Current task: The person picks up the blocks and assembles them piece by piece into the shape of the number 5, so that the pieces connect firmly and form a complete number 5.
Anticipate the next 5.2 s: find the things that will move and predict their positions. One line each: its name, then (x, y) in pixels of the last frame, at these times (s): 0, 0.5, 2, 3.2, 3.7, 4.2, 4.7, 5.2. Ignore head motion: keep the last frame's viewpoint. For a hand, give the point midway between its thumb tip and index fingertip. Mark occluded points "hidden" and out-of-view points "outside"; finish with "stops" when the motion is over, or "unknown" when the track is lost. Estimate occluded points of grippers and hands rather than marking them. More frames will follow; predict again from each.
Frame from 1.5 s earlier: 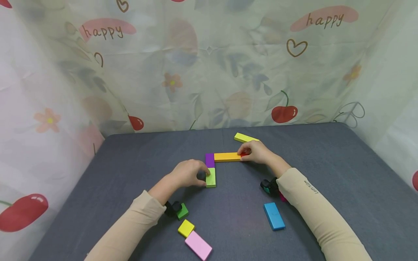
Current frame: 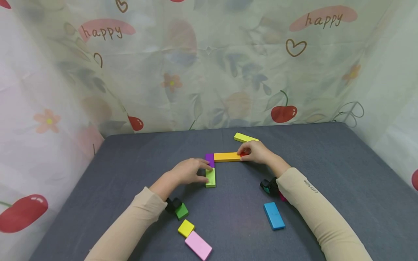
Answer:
right hand: (238, 156) (238, 156) (252, 142) (253, 141) (253, 139) (253, 141) (252, 143) (249, 146)

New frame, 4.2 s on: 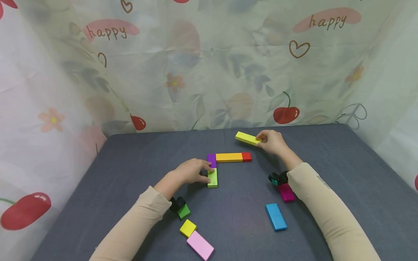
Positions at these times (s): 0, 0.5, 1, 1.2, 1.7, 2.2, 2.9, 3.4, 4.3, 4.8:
long yellow block: (248, 138) (246, 140) (243, 145) (243, 146) (240, 153) (239, 158) (235, 166) (235, 168) (234, 175) (233, 178)
right hand: (255, 142) (254, 143) (251, 147) (251, 149) (249, 154) (248, 159) (245, 166) (245, 168) (244, 173) (243, 176)

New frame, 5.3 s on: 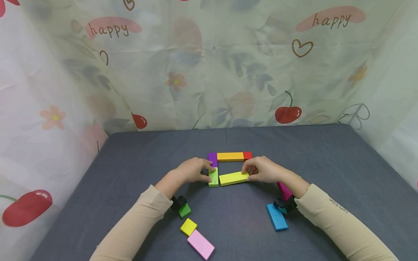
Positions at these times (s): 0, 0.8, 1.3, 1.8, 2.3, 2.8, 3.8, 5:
small green square block: (293, 179) (293, 179) (293, 179) (293, 179) (293, 179) (293, 179) (294, 178) (290, 169)

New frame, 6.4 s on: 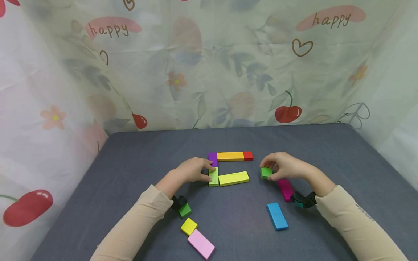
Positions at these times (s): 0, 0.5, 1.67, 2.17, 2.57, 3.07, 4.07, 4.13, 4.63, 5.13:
small green square block: (266, 173) (262, 174) (257, 176) stops
right hand: (263, 172) (259, 174) (253, 176) stops

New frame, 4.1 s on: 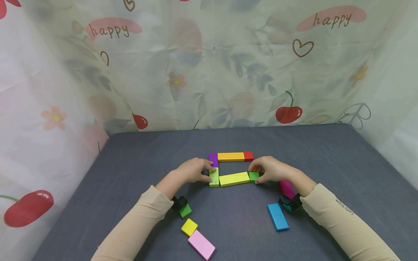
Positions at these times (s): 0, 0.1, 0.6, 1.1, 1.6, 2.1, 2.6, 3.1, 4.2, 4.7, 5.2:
magenta rectangular block: (287, 190) (287, 190) (287, 190) (287, 190) (287, 190) (287, 190) (287, 190) (287, 191) (285, 189) (279, 186) (272, 187)
right hand: (251, 176) (251, 176) (251, 176) (252, 175) (260, 173) (271, 176) (277, 183) (280, 187) (278, 187) (272, 183) (266, 185)

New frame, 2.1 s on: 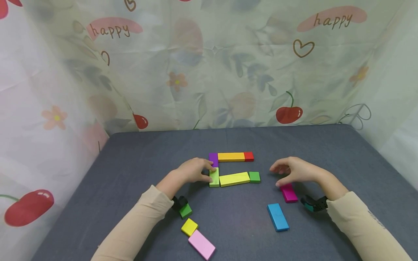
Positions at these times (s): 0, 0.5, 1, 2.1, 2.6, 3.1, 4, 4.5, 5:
magenta rectangular block: (289, 192) (289, 192) (287, 191) (285, 189) (279, 186) (272, 187) (265, 189) (262, 191) (260, 192)
right hand: (271, 177) (277, 183) (281, 187) (278, 187) (272, 183) (266, 185) (258, 187) (256, 188) (254, 190)

